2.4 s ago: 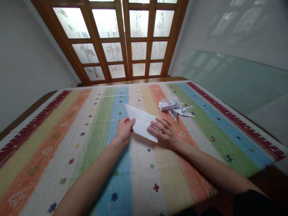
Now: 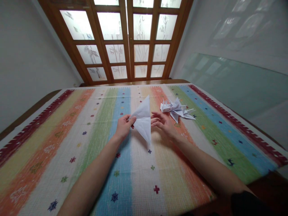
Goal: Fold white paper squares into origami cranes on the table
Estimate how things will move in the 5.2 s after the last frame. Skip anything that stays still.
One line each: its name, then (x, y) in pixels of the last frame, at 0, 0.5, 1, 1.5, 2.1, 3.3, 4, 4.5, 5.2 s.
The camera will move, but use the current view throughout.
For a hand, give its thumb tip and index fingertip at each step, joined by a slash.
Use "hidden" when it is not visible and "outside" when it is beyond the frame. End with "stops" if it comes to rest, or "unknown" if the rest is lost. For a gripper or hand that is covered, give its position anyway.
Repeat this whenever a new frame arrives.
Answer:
white sheet of origami paper: (143, 121) (143, 121) (143, 124) (150, 124) (143, 132) (143, 134) (143, 127) stops
left hand: (137, 117)/(135, 121) (150, 134)/(138, 114) (148, 135)/(136, 113) (151, 137)/(143, 116) (133, 130)/(141, 127) (143, 138)/(142, 122) (143, 133)/(138, 121) (137, 133)/(136, 121) (139, 133)/(136, 121)
right hand: (153, 123)/(151, 115) (142, 123)/(142, 122) (143, 125)/(144, 118) (150, 121)/(154, 115) (150, 131)/(143, 129) (151, 132)/(149, 130) (154, 128)/(152, 125) (152, 132)/(149, 129) (152, 132)/(148, 131)

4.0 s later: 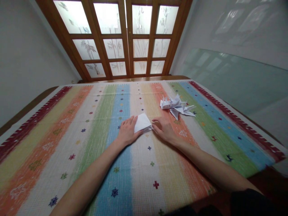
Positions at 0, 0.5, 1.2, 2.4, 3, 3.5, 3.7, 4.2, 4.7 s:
left hand: (142, 130)/(137, 118) (137, 130)/(136, 118) (138, 130)/(135, 118) (139, 127)/(136, 117) (139, 124)/(136, 112) (140, 127)/(136, 110) (141, 127)/(137, 110) (139, 122)/(137, 111) (137, 122)/(138, 113)
right hand: (154, 125)/(151, 122) (152, 129)/(149, 126) (152, 129)/(147, 128) (148, 132)/(144, 131) (142, 132)/(143, 128) (142, 129)/(138, 122) (143, 130)/(140, 129) (145, 129)/(144, 126) (146, 127)/(145, 128)

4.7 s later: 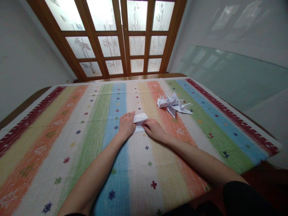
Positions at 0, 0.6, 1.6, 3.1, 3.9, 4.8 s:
left hand: (134, 121)/(134, 113) (133, 121)/(135, 113) (136, 122)/(132, 110) (136, 131)/(139, 128) stops
right hand: (144, 126)/(142, 127) (149, 129)/(147, 129) (145, 116)/(140, 113) (140, 121)/(139, 121) (148, 125)/(139, 127) (143, 123)/(146, 124)

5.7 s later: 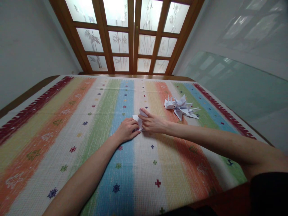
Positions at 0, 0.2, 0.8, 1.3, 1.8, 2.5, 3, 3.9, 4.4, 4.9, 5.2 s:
white sheet of origami paper: (140, 122) (140, 121) (140, 121) (140, 120) (145, 120) (144, 122) (144, 120) (142, 139) (139, 146) (133, 145) (142, 133)
left hand: (141, 131)/(138, 131) (139, 129)/(138, 130) (137, 128)/(135, 129) (142, 137)/(143, 128) (142, 137)/(144, 127) (142, 136)/(142, 128) (141, 133)/(143, 127) (138, 120)/(137, 123) (137, 117)/(136, 121) (132, 112)/(135, 118) (131, 115)/(140, 117)
right hand: (144, 125)/(145, 126) (144, 126)/(145, 126) (142, 124)/(143, 124) (143, 122)/(141, 119) (151, 117)/(144, 116) (145, 117)/(140, 114) (149, 116)/(146, 115) (142, 119)/(142, 122) (138, 124)/(139, 128) (137, 128)/(138, 130) (147, 121)/(143, 123)

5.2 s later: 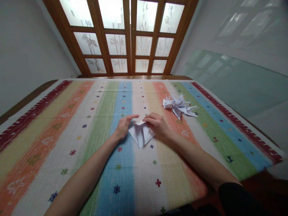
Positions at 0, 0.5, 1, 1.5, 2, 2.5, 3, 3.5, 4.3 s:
white sheet of origami paper: (141, 133) (143, 135) (144, 133) (145, 129) (144, 124) (144, 125) (147, 124) (146, 125) (145, 127)
left hand: (129, 116)/(139, 118) (141, 135)/(143, 125) (146, 149)/(142, 123) (147, 146)/(142, 117) (145, 136)/(141, 120) (146, 139)/(141, 122) (146, 139)/(140, 119) (145, 138)/(140, 117) (144, 134)/(140, 118)
right hand: (145, 122)/(142, 123) (147, 133)/(141, 134) (151, 143)/(146, 138) (144, 132)/(144, 127) (142, 136)/(140, 124) (142, 132)/(140, 117) (153, 135)/(151, 118) (157, 129)/(151, 118) (155, 128)/(155, 126)

